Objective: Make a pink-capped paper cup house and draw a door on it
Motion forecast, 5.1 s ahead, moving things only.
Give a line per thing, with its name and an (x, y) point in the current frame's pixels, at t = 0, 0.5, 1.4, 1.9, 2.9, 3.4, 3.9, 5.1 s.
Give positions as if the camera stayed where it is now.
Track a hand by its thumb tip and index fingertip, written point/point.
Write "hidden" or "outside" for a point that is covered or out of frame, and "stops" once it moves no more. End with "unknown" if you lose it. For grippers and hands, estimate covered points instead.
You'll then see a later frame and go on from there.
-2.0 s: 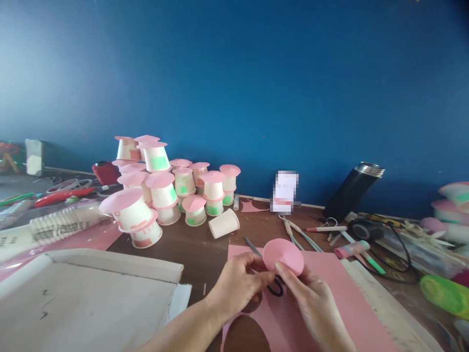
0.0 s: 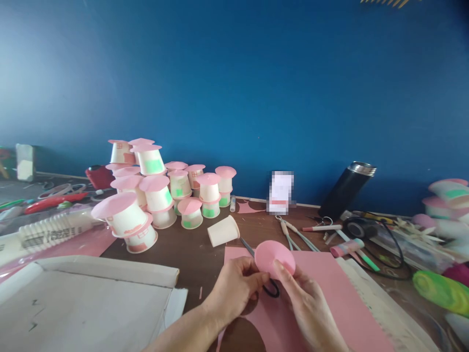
pink paper cone cap: (275, 259) (276, 260) (274, 258) (278, 262) (277, 274) (276, 284) (280, 276) (280, 261)
left hand: (274, 271)/(260, 280) (276, 271)/(264, 281) (276, 270)/(265, 279) (276, 274)/(268, 282) (247, 251)/(250, 235) (263, 261)/(261, 273) (271, 277)/(258, 282) (288, 287)/(280, 264)
right hand: (274, 264)/(273, 284) (271, 264)/(273, 282) (274, 265)/(273, 280) (273, 264)/(273, 283) (289, 265)/(280, 250) (285, 273)/(272, 253) (293, 260)/(280, 247) (289, 258)/(277, 249)

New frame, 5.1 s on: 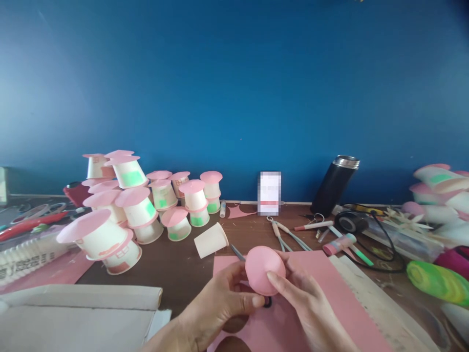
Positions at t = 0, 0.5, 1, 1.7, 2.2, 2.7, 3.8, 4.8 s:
pink paper cone cap: (265, 270) (261, 272) (267, 263) (258, 275) (255, 280) (250, 269) (250, 263) (236, 262)
black-handled scissors: (242, 258) (242, 258) (242, 258) (242, 258) (242, 258) (242, 258) (242, 258) (258, 279)
left hand: (271, 300)/(267, 272) (260, 279)/(259, 287) (244, 256)/(257, 266) (258, 279)/(259, 277) (260, 281)/(260, 281) (253, 270)/(258, 270) (257, 275)/(261, 265) (239, 257)/(241, 259)
right hand: (273, 266)/(263, 255) (267, 269)/(262, 260) (271, 268)/(266, 265) (266, 277)/(262, 259) (269, 272)/(266, 258) (267, 269)/(259, 259) (276, 260)/(267, 253) (267, 280)/(266, 279)

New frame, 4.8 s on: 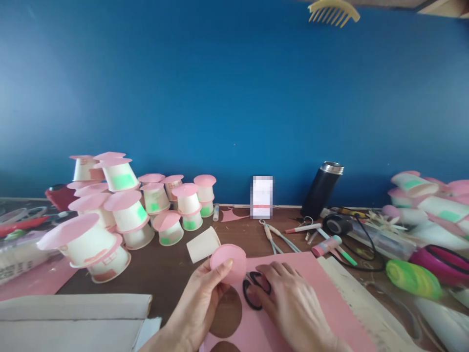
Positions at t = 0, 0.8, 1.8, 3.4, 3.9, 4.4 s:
pink paper cone cap: (229, 264) (227, 262) (230, 265) (235, 269) stops
black-handled scissors: (250, 282) (262, 260) (267, 238) (281, 258) (287, 265) (294, 273)
left hand: (232, 259)/(233, 262) (227, 259)/(227, 253) (229, 257)/(231, 254) (239, 262)/(244, 261) stops
right hand: (259, 282)/(258, 281) (267, 262)/(268, 278) (283, 240)/(284, 250) (283, 267)/(281, 259) unknown

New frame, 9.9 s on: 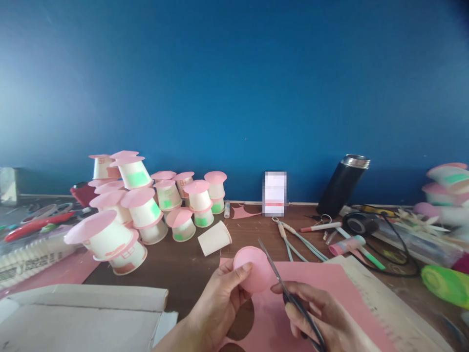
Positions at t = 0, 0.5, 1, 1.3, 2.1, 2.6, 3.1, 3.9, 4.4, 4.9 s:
pink paper cone cap: (252, 269) (252, 269) (252, 269) (252, 269) (252, 269) (252, 269) (252, 268) (253, 271) (254, 271) (267, 290)
black-handled scissors: (284, 287) (283, 287) (282, 288) (282, 288) (283, 288) (283, 288) (294, 279) (327, 265) (335, 266) (335, 266)
left hand: (251, 263)/(255, 266) (251, 263)/(254, 266) (251, 263)/(254, 267) (251, 263)/(255, 266) (250, 263)/(254, 266) (250, 262)/(254, 263) (249, 262)/(252, 261) (249, 265)/(250, 267) (251, 264)/(257, 263) (271, 282)/(279, 280)
right hand: (283, 301)/(273, 299) (288, 302)/(272, 298) (282, 301)/(271, 296) (282, 302)/(271, 298) (285, 302)/(270, 298) (285, 302)/(272, 298) (289, 291)/(283, 275) (324, 270)/(337, 281) (313, 267)/(307, 268) (280, 290)/(272, 277)

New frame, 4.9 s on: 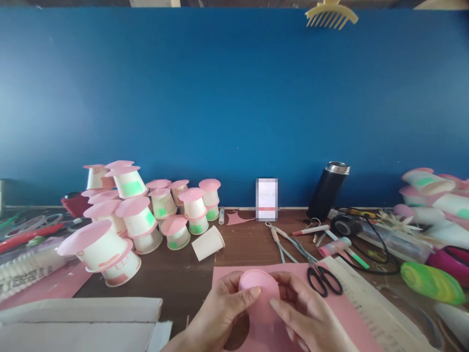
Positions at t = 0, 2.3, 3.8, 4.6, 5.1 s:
pink paper cone cap: (259, 292) (262, 275) stops
plain white paper cup: (207, 243) (229, 250) (257, 316) (256, 315) (256, 312)
pink glue tube: (335, 247) (327, 247) (301, 294) (308, 300) (310, 316)
left hand: (261, 284)/(269, 282) (229, 261)/(216, 235) outside/(259, 303) (259, 350)/(262, 298) (262, 347)/(258, 293)
right hand: (270, 291)/(264, 280) (345, 246)/(336, 247) (287, 299)/(284, 298) (290, 301)/(286, 300) (291, 301)/(290, 307)

